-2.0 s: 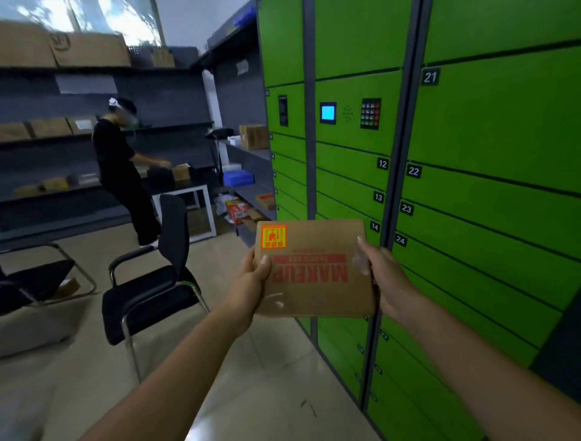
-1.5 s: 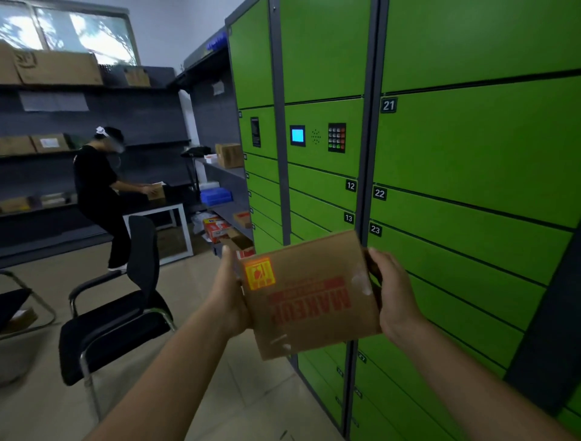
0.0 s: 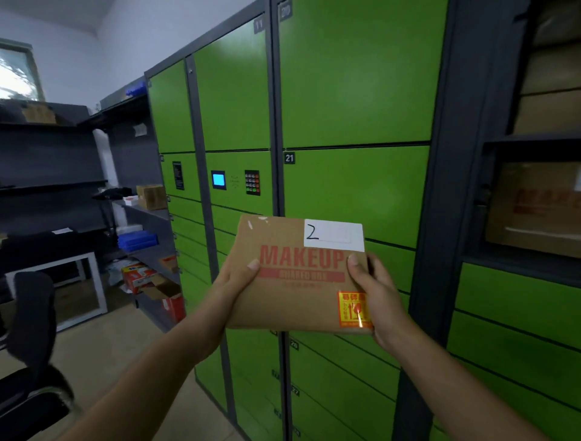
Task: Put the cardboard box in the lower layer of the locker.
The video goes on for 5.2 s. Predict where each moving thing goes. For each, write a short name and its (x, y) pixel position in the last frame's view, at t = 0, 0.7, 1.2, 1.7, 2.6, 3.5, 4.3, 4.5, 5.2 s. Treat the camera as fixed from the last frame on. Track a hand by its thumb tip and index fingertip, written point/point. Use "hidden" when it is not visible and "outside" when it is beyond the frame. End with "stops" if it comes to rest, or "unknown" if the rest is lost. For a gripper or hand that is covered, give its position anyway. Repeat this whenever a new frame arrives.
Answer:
brown cardboard MAKEUP box with yellow sticker: (300, 275) (540, 233) outside outside outside outside outside outside outside
left hand: (259, 260)/(254, 251) (463, 213)/(446, 195) outside outside outside outside outside outside outside
right hand: (349, 260)/(343, 254) outside outside outside outside outside outside outside outside

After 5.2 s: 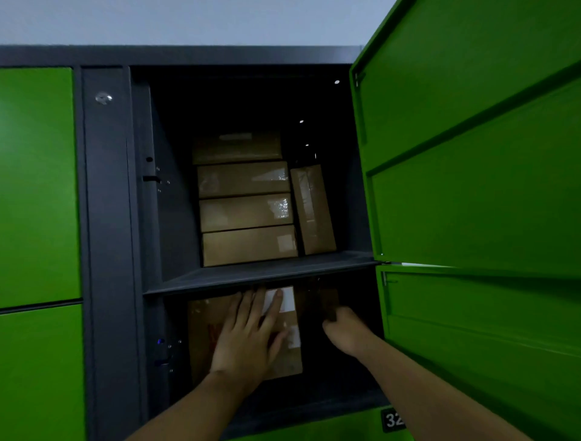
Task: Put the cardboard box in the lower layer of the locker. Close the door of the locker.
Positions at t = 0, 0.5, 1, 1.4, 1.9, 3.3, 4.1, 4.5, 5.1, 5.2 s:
brown cardboard MAKEUP box with yellow sticker: (320, 316) (320, 329) (320, 329) hidden hidden hidden hidden hidden hidden hidden
large green locker door number 30: (481, 141) (481, 141) (481, 141) (481, 141) (481, 141) (271, 92) (261, 166) (259, 171) (253, 168) (251, 164)
left hand: (281, 331)/(273, 293) (233, 324)/(245, 323) (231, 340)/(247, 325) (319, 255)/(336, 259) outside (162, 228)/(162, 115) (221, 228)/(186, 189) (223, 232)/(189, 195) (224, 229)/(196, 193) (228, 227)/(203, 198)
right hand: (325, 324)/(322, 322) (346, 324)/(342, 305) (466, 344)/(429, 291) unknown

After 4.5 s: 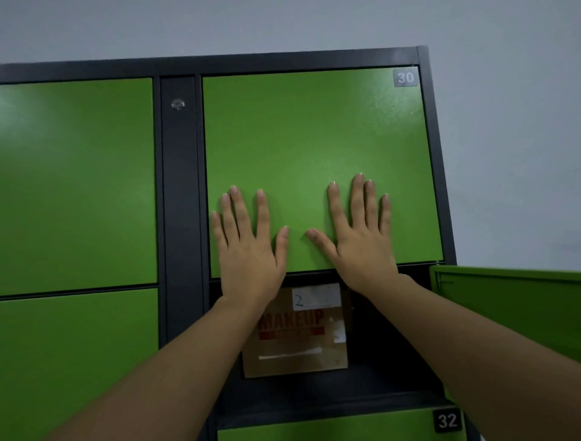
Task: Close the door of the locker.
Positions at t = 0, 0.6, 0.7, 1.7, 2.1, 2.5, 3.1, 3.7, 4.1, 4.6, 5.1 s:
short green locker door number 31: (522, 323) (522, 323) (522, 323) (522, 323) outside outside (465, 437) (336, 380) (333, 341) stops
left hand: (282, 228)/(252, 192) (285, 225)/(258, 191) (291, 223)/(265, 196) outside outside outside (481, 297)/(490, 312) (353, 297)/(354, 266) (326, 321)/(309, 273) (311, 339)/(304, 292) (310, 339)/(304, 293)
right hand: (312, 229)/(340, 183) (330, 229)/(338, 185) (347, 233)/(351, 196) outside outside outside outside/(495, 329) (350, 347)/(368, 261) (333, 334)/(353, 271) (335, 336)/(353, 279) (336, 334)/(352, 281)

